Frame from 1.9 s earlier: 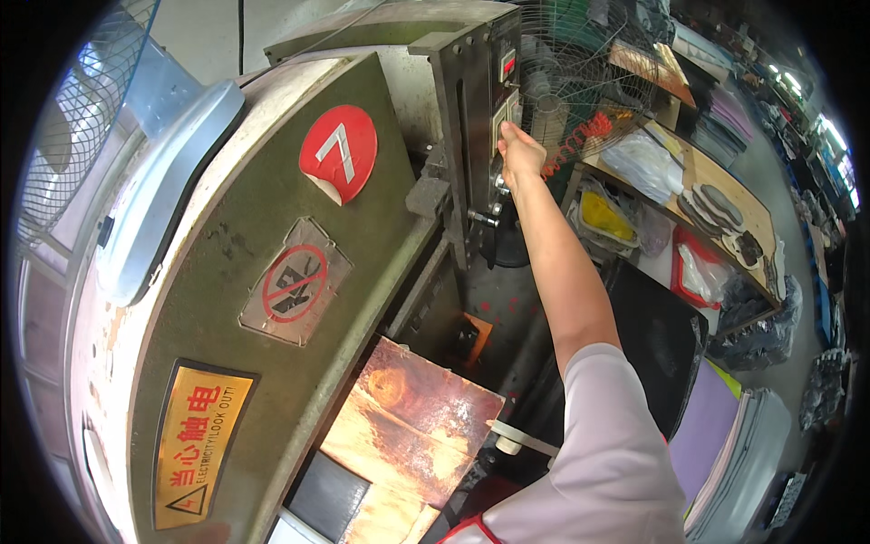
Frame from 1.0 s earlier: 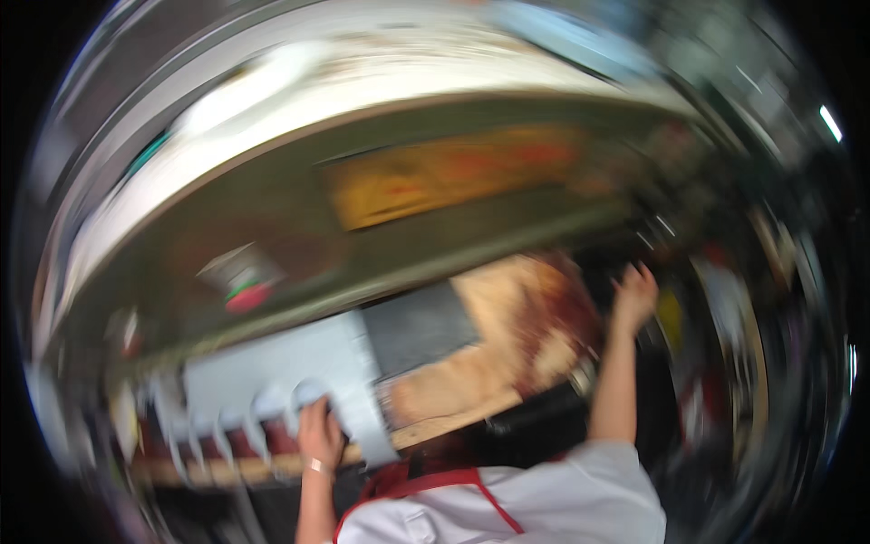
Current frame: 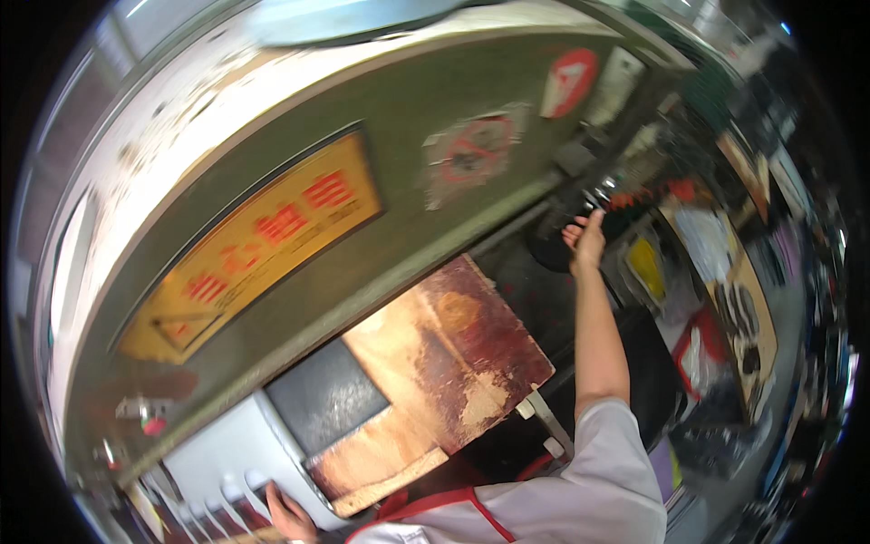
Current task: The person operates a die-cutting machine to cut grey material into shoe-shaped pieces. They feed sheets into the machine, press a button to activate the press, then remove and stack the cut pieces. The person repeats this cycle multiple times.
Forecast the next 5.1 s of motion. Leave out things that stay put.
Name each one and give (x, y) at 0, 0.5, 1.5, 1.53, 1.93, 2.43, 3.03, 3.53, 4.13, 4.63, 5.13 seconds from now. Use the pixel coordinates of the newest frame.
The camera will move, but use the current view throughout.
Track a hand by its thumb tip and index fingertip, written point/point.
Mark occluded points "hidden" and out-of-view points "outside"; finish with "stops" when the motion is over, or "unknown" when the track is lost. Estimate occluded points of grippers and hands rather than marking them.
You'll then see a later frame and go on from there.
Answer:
large grey material sheet: (228, 460) (210, 484) (209, 469) (209, 468) (213, 460) (233, 492) (233, 491) (224, 468) (219, 457) (251, 476) (255, 506)
sole-shaped cutting die: hidden (164, 493) (164, 493) (164, 493) (164, 493) (188, 510) (224, 507) (206, 466) (201, 481) (197, 493) (224, 528)
worn wooden sliding table: (374, 456) (272, 499) (216, 505) (216, 505) (221, 509) outside outside (227, 523) (223, 493) outside outside
left hand: (281, 494)/(268, 481) (302, 508)/(296, 502) (187, 510)/(180, 506) (187, 511)/(181, 507) (192, 517)/(196, 518) outside outside (198, 522)/(202, 524) (182, 506)/(189, 508) outside outside
right hand: (596, 211)/(575, 223) (386, 356)/(384, 346) (203, 418)/(218, 412) (207, 427)/(220, 420) (273, 473)/(281, 460) (218, 533)/(190, 509) (249, 540)/(218, 520) (159, 419)/(179, 406) (262, 499)/(257, 490) (224, 526)/(197, 499) outside/(238, 526)

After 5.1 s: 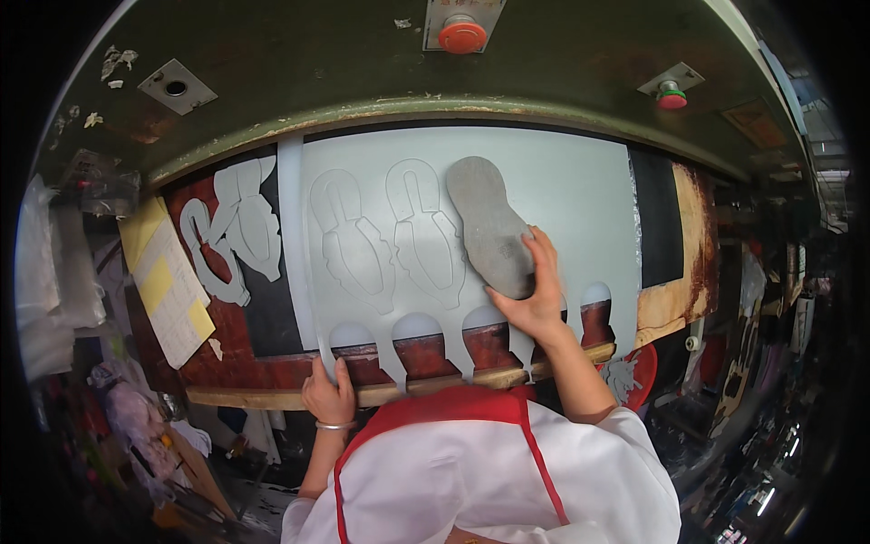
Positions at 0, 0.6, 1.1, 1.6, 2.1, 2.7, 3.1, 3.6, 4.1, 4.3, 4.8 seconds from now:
large grey material sheet: (455, 238) (439, 199) (467, 171) (479, 171) (455, 249) (468, 243) (455, 190) (474, 164) (466, 203) (463, 235) (470, 252)
sole-shaped cutting die: (491, 227) (502, 134) (502, 134) (502, 134) (488, 205) (556, 201) (547, 162) (547, 162) (547, 162) (543, 190) (605, 221)
worn wooden sliding table: (424, 358) (410, 281) (453, 209) (462, 219) (486, 334) (486, 334) (477, 237) (448, 209) (461, 278) (466, 322) (466, 363)
left hand: (339, 360)/(322, 358) (318, 279)/(305, 283) (290, 207)/(290, 223) (283, 237)/(291, 251) (320, 339)/(319, 346) (326, 345)/(319, 349) (302, 250)/(303, 269) (281, 215)/(285, 233) (285, 291)/(298, 304) (308, 323)/(311, 333) (319, 364)/(321, 371)
right hand: (493, 285)/(526, 230) (597, 138)/(659, 123) (615, 116)/(672, 124) (559, 202)/(559, 222) (483, 262)/(520, 205) (545, 255)/(592, 211) (643, 81)/(697, 98) (614, 174)/(627, 175) (603, 227)/(629, 210) (531, 241)/(573, 198) (587, 268)/(638, 233)

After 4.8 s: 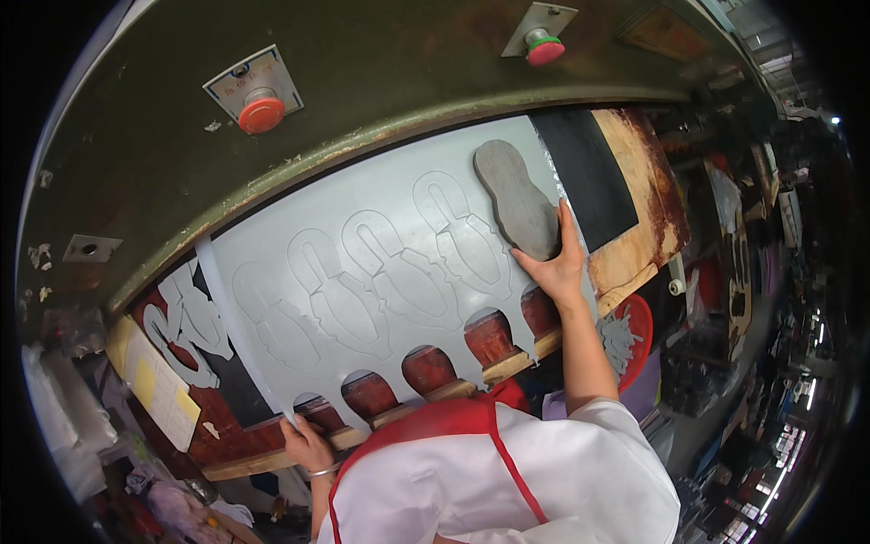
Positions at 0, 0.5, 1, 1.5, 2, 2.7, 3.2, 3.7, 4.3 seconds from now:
large grey material sheet: (401, 265) (371, 238) (374, 204) (364, 160) (358, 203) (384, 261) (403, 244) (401, 262) (387, 255)
sole-shaped cutting die: (517, 199) (480, 135) hidden hidden hidden (618, 236) (626, 260) stops
worn wooden sliding table: (430, 373) (384, 288) (361, 238) (349, 223) (380, 281) (442, 368) stops
stack of grey cut pieces: hidden hidden hidden hidden hidden hidden (536, 294) (433, 285) (432, 292)
left hand: (295, 413)/(301, 417) (234, 328)/(246, 331) (210, 279)/(221, 285) (249, 273)/(255, 278) (288, 351)/(291, 353) (317, 443)/(317, 445) (524, 346)/(540, 313) (438, 309)/(453, 265) (416, 294)/(406, 286)
right hand: (518, 249)/(562, 198) (499, 48)/(577, 33) (519, 139)/(544, 126) (559, 157)/(563, 147) (507, 227)/(532, 191) (609, 251)/(626, 236) (574, 309)/(550, 296) (560, 335)/(560, 311) (536, 331)/(538, 335)

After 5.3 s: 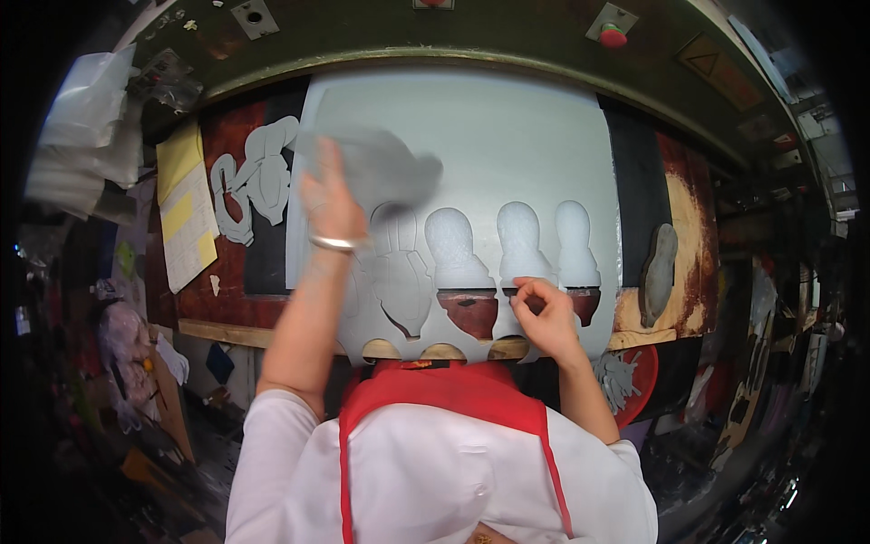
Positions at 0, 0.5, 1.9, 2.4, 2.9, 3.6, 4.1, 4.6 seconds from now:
stack of grey cut pieces: (374, 170) (403, 266) (197, 132) (286, 171) (282, 153) (405, 235) (399, 224) (398, 225)
grey shoe-shaped cut piece: hidden hidden hidden hidden hidden (439, 276) (433, 269) (538, 203)
left hand: (320, 138)/(336, 160) (407, 326)/(421, 295) (174, 153)/(184, 133) (281, 224)/(294, 184) (274, 184)/(276, 154) (397, 182)/(389, 167) (416, 292)/(421, 245) (412, 282)/(410, 238)
right hand: (515, 302)/(519, 305) (457, 298)/(461, 307) (451, 294)/(448, 297) (435, 305)/(430, 310) (419, 290)/(415, 294) (438, 271)/(445, 262) (446, 266)/(441, 263) (576, 225)/(567, 214)

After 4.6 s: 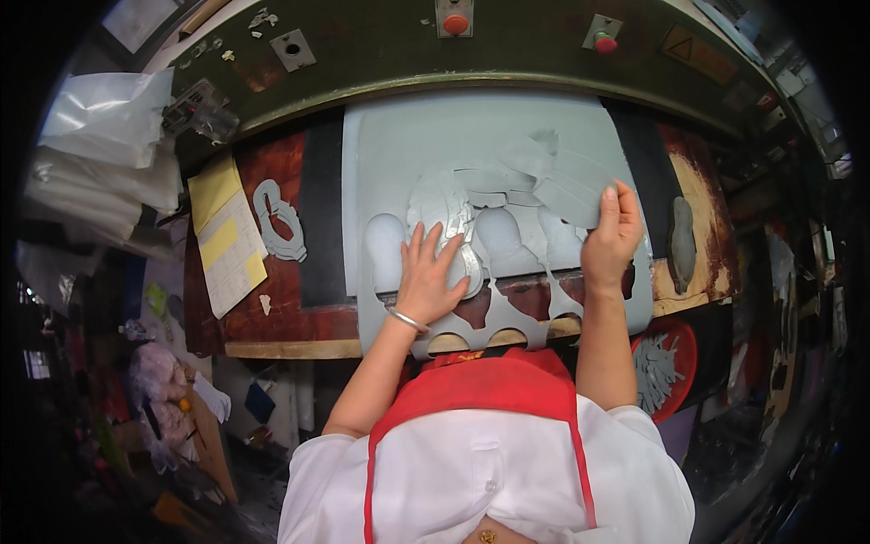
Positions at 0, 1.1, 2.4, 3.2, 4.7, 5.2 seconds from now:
stack of grey cut pieces: (443, 231) (443, 253) (448, 238) (450, 229) stops
grey shoe-shaped cut piece: (568, 184) (563, 279) (561, 279) (548, 294) (532, 296) (528, 284)
left hand: (464, 280)/(459, 238) (517, 168)/(502, 161) (478, 266)/(451, 215) (549, 301)/(551, 298) (522, 273)/(530, 288) (515, 264)/(505, 288)
right hand: (603, 194)/(593, 189) (578, 297)/(575, 281) (566, 299)/(563, 284) (563, 296)/(551, 304) (540, 277)/(544, 262) (538, 268)/(531, 260)

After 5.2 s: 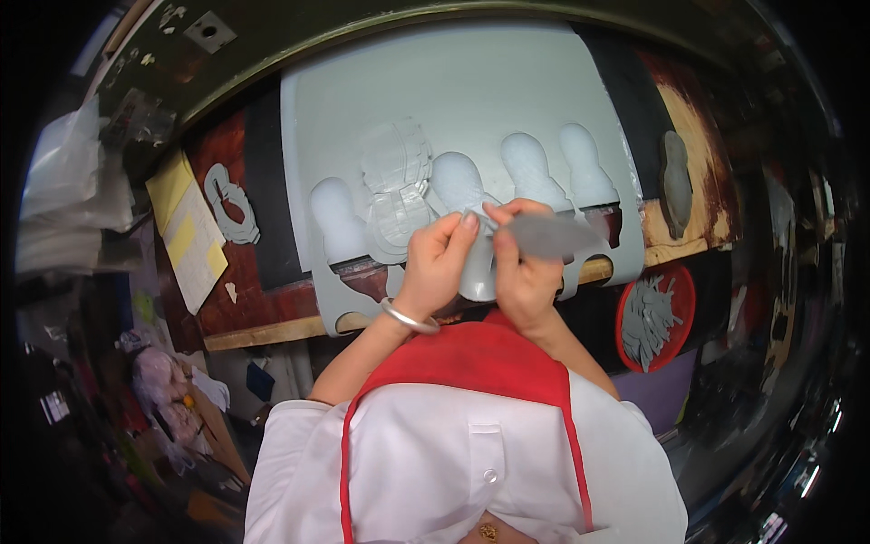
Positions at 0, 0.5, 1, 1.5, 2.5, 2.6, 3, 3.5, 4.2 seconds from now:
grey shoe-shaped cut piece: (489, 242) (484, 242) (502, 226) (489, 256) (493, 288) (497, 286) (495, 276) (450, 244) (435, 250)
left hand: (473, 219)/(466, 247) (475, 184)/(470, 217) (451, 161)/(455, 181) (495, 327)/(484, 288) (453, 302)/(463, 302) (449, 300)/(461, 298) (451, 301)/(462, 297) (442, 264)/(433, 238) (451, 238)/(440, 241)
right hand: (498, 224)/(490, 214) (445, 353)/(444, 332) (485, 307)/(539, 239) (534, 228)/(475, 276) (543, 289)/(470, 285) (578, 326)/(479, 299) (504, 298)/(470, 309) (437, 304)/(465, 308) (440, 272)/(433, 309)

